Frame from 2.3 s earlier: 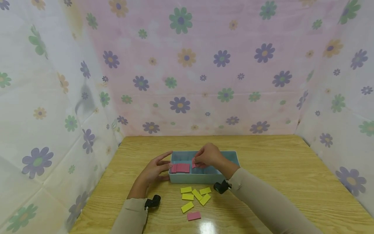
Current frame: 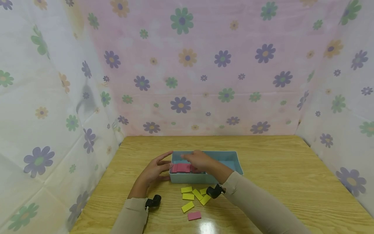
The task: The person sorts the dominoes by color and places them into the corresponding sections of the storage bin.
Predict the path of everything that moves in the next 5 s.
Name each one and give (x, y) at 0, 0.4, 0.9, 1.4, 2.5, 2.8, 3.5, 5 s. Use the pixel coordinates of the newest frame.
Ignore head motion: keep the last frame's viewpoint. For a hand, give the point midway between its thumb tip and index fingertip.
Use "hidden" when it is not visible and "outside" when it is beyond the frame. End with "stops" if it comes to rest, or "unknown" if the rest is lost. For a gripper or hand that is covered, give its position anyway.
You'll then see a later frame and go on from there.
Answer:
pink domino: (194, 216) (194, 216) (194, 216) (194, 216) (194, 216) (194, 216) (194, 215) (201, 202)
right hand: (188, 157) (188, 158) (187, 160) (189, 162) (198, 195) (197, 207) (196, 216) (202, 204)

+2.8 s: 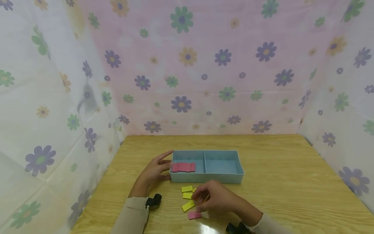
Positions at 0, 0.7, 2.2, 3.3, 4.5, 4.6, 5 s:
pink domino: (195, 215) (194, 214) (201, 202) (202, 187) (202, 163) (202, 161) (201, 158)
right hand: (198, 206) (196, 215) (202, 203) (203, 188) (204, 161) (204, 159) (203, 156)

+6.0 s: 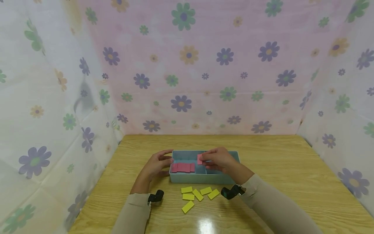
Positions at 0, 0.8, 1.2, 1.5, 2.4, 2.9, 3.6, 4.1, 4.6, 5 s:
pink domino: (200, 159) (201, 161) (199, 170) (199, 170) (198, 168) stops
right hand: (204, 157) (204, 159) (205, 157) (198, 150) (190, 152) (190, 153) (188, 151) (193, 149) (224, 141) (237, 151)

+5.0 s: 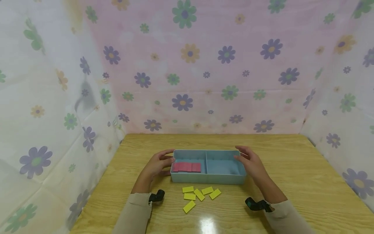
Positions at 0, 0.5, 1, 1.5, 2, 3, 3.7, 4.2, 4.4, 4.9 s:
yellow domino: (188, 189) (188, 189) (188, 189) (188, 189) (188, 189) (188, 190) (188, 190) (190, 188) (193, 185) (195, 180)
left hand: (178, 155) (177, 155) (177, 155) (174, 159) (180, 180) (194, 193) (193, 193) (195, 191) (198, 188) (201, 182)
right hand: (239, 150) (240, 156) (241, 160) stops

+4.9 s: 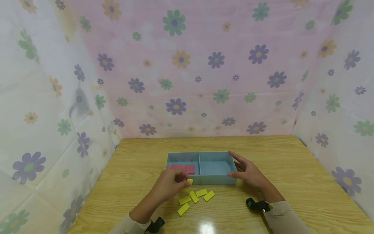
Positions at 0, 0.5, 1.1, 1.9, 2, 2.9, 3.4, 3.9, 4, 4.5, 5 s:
yellow domino: (189, 182) (195, 175) (201, 168) (218, 160) (220, 159) (226, 164) (226, 170) (227, 170) (227, 169) stops
left hand: (194, 183) (200, 172) (206, 165) (222, 157) (224, 156) (230, 161) (228, 161) (227, 162) (228, 162) stops

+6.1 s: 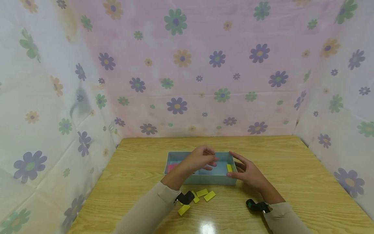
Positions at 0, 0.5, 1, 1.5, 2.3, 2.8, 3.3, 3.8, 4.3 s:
yellow domino: (210, 196) (210, 196) (210, 196) (210, 196) (210, 198) (213, 199) (214, 203) (216, 202) (217, 196)
left hand: (221, 157) (213, 170) (214, 186) (215, 193) (216, 201) (213, 205) (219, 205) (219, 204) (220, 200)

